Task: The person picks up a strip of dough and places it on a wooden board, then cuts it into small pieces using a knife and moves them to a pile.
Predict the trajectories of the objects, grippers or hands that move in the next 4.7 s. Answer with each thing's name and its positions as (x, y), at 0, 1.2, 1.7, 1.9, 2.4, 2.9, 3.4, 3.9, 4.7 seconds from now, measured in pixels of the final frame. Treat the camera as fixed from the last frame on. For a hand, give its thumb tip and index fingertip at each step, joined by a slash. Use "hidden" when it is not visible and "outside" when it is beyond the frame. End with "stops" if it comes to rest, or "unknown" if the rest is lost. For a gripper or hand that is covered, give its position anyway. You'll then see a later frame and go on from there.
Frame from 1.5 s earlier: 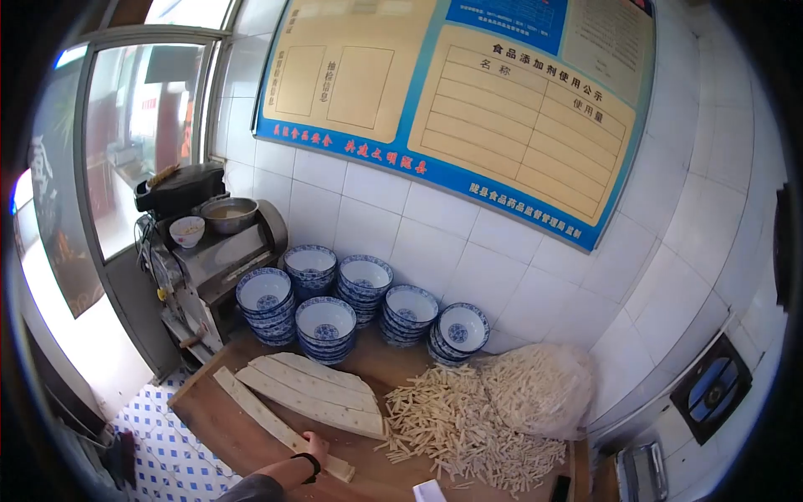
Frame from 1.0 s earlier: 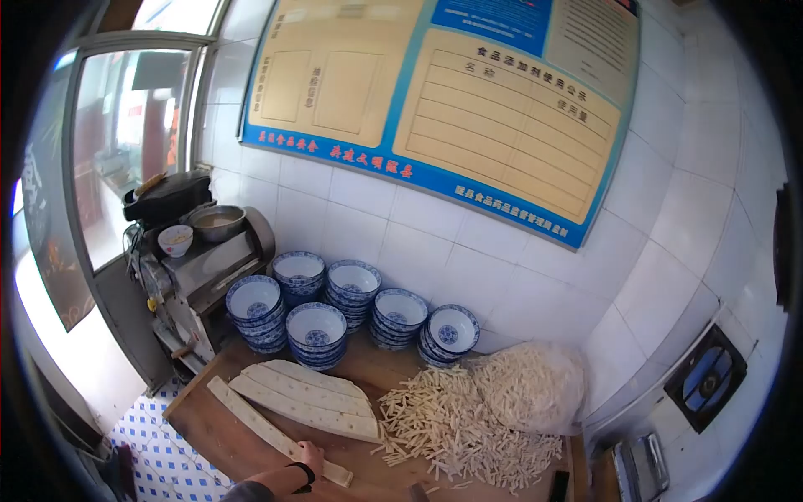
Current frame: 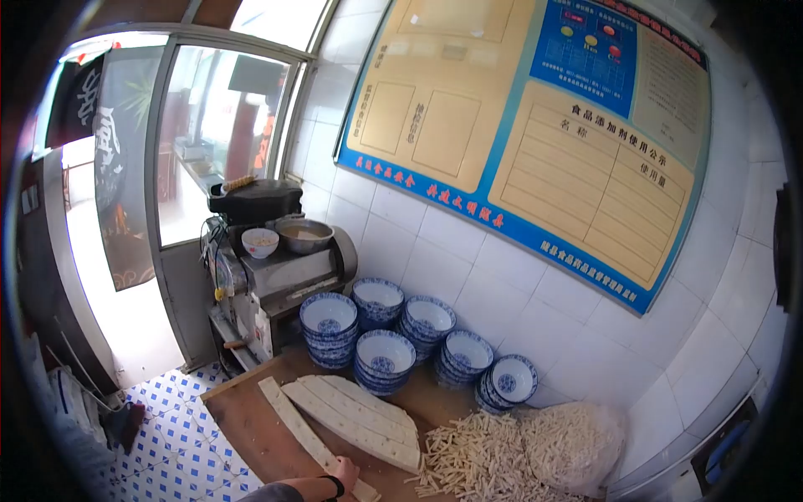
right hand: (445, 472)/(449, 468) (437, 429)/(444, 420) unknown

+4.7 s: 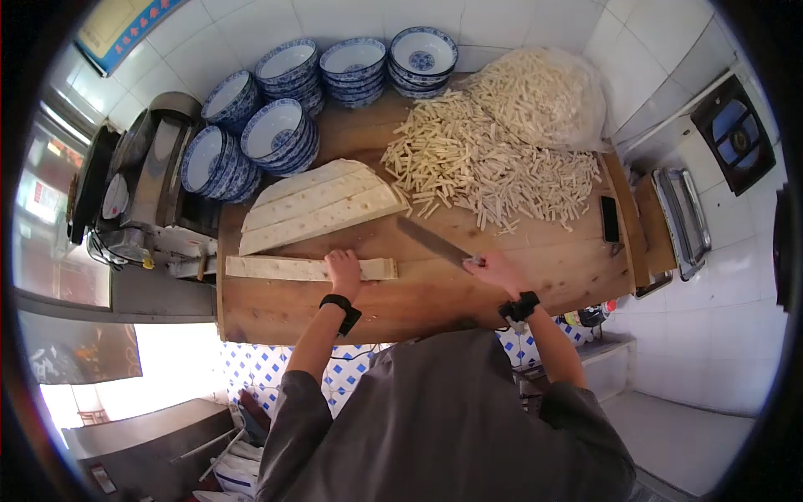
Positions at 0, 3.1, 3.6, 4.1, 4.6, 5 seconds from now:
long flat dough strip: (311, 269) (316, 279) (326, 294) (347, 293) stops
kitchen knife: (442, 246) (450, 279) (470, 282) (449, 255) (438, 255) (437, 254)
left hand: (371, 285)/(345, 257) (299, 289)/(295, 282) (313, 316)/(310, 289) (343, 316)/(326, 288) (411, 267)/(396, 248) (419, 262)/(403, 246)
right hand: (465, 263)/(476, 269) (477, 291)/(484, 281) (485, 305)/(499, 312) (463, 280)/(473, 286) (450, 280)/(459, 291) (450, 281)/(459, 289)

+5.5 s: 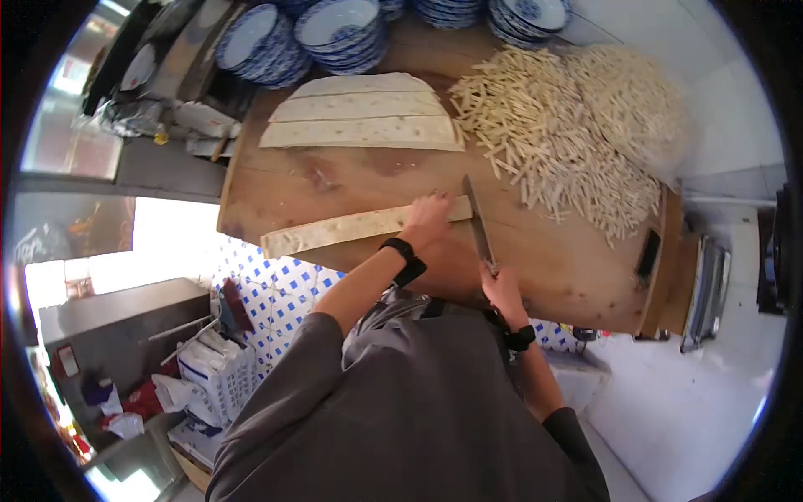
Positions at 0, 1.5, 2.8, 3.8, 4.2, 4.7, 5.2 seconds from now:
kitchen knife: (478, 226) (467, 215) (464, 229) (459, 192) (442, 175) (464, 189) (466, 200)
left hand: (448, 225)/(447, 202) (453, 201)/(438, 187) (436, 186)/(429, 185) (438, 182)/(434, 188) (436, 192)/(432, 193) (437, 182)/(433, 188) (437, 184)/(430, 187)
right hand: (481, 264)/(485, 276) (481, 252)/(485, 256) (475, 267)/(483, 276) (475, 214)/(482, 254) (454, 195)/(466, 231) (478, 210)/(479, 239) (482, 234)/(484, 266)

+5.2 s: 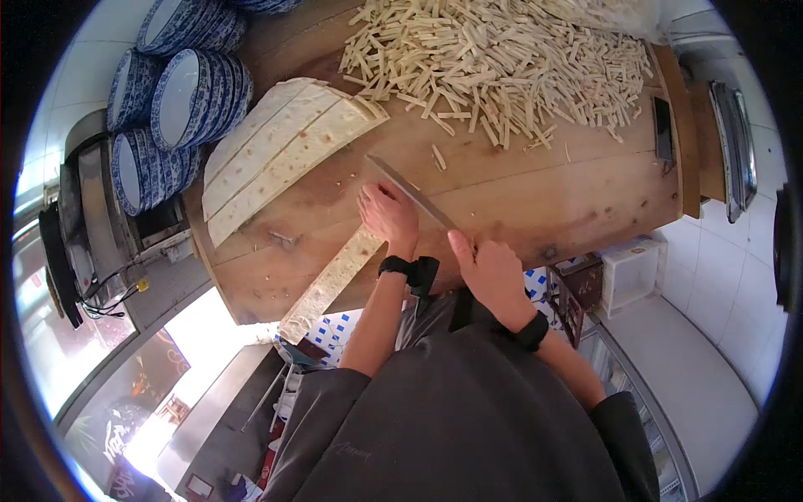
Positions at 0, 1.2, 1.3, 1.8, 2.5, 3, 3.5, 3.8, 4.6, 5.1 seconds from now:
kitchen knife: (420, 201) (399, 194) (392, 187) (379, 177) (458, 197) (420, 223) (414, 214) (400, 200) (375, 168) (421, 210)
right hand: (457, 236)/(479, 260) (424, 219)/(459, 251) (415, 215)/(452, 245) (399, 203)/(433, 223) (490, 241)/(506, 248) (447, 262)/(473, 270) (439, 250)/(468, 264) (424, 230)/(454, 254) (401, 199)/(430, 218) (452, 245)/(468, 259)

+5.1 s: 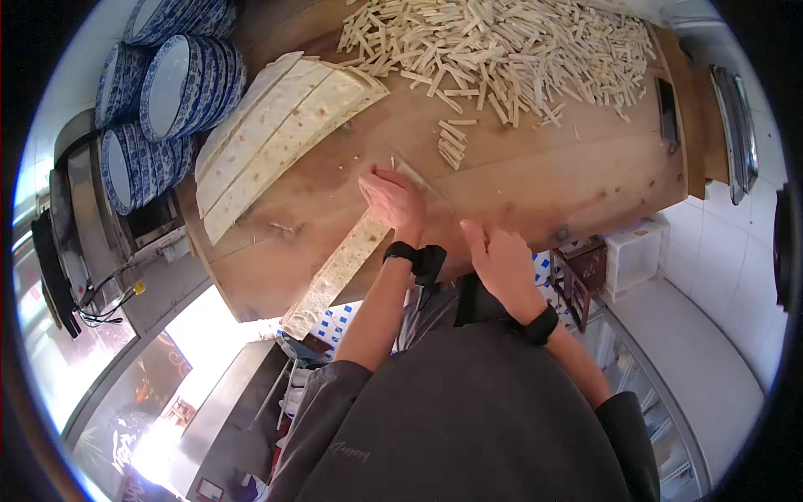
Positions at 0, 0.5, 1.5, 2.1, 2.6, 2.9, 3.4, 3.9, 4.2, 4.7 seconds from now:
long flat dough strip: (349, 255) (349, 256) (342, 247) (342, 256) (346, 260) (331, 278) (342, 261) (357, 252) (355, 258) (350, 256)
kitchen knife: (432, 191) (422, 198) (392, 168) (374, 153) (486, 166) (492, 156) (487, 155) (436, 162) (431, 170) (427, 168)
left hand: (385, 167)/(376, 168) (393, 172)/(370, 164) (398, 171)/(371, 164) (397, 169)/(371, 165) (386, 175)/(376, 167) (389, 195)/(347, 185) (337, 289)/(312, 272) (350, 294)/(328, 286) (378, 264)/(337, 241) (392, 185)/(361, 169)
right hand: (468, 227)/(483, 242) (457, 238)/(478, 255) (415, 199)/(447, 223) (398, 183)/(430, 201) (516, 194)/(527, 212) (513, 201)/(527, 199) (516, 196)/(530, 207) (473, 200)/(492, 207) (464, 202)/(482, 208) (463, 203)/(477, 205)

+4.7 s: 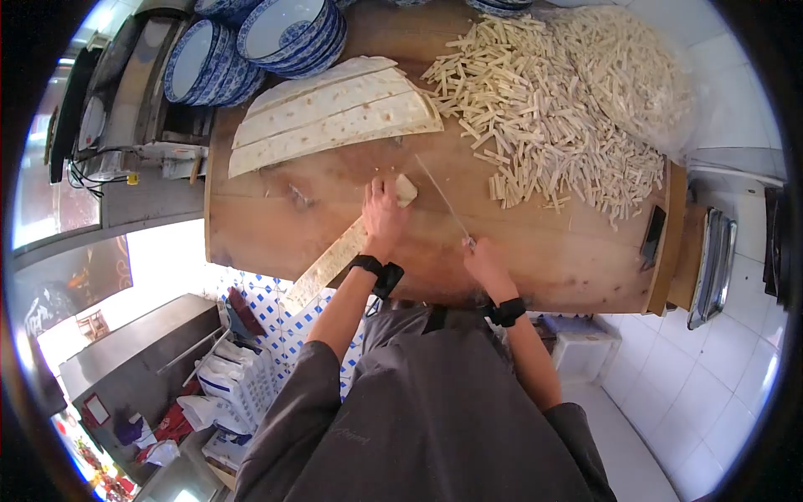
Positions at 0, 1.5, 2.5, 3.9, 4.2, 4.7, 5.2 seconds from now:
kitchen knife: (445, 202) (422, 214) (390, 174) (421, 218) stops
left hand: (412, 203)/(396, 178) (394, 186)/(388, 189) (392, 187)/(388, 192) (392, 190)/(387, 186) (393, 188)/(387, 186) (394, 188)/(386, 195) (392, 186)/(387, 194)
right hand: (462, 241)/(471, 248) (457, 263)/(462, 265) (425, 217)/(429, 218) (455, 271)/(461, 276) (458, 276)/(466, 284) (462, 279)/(465, 278) (456, 265)/(463, 266)

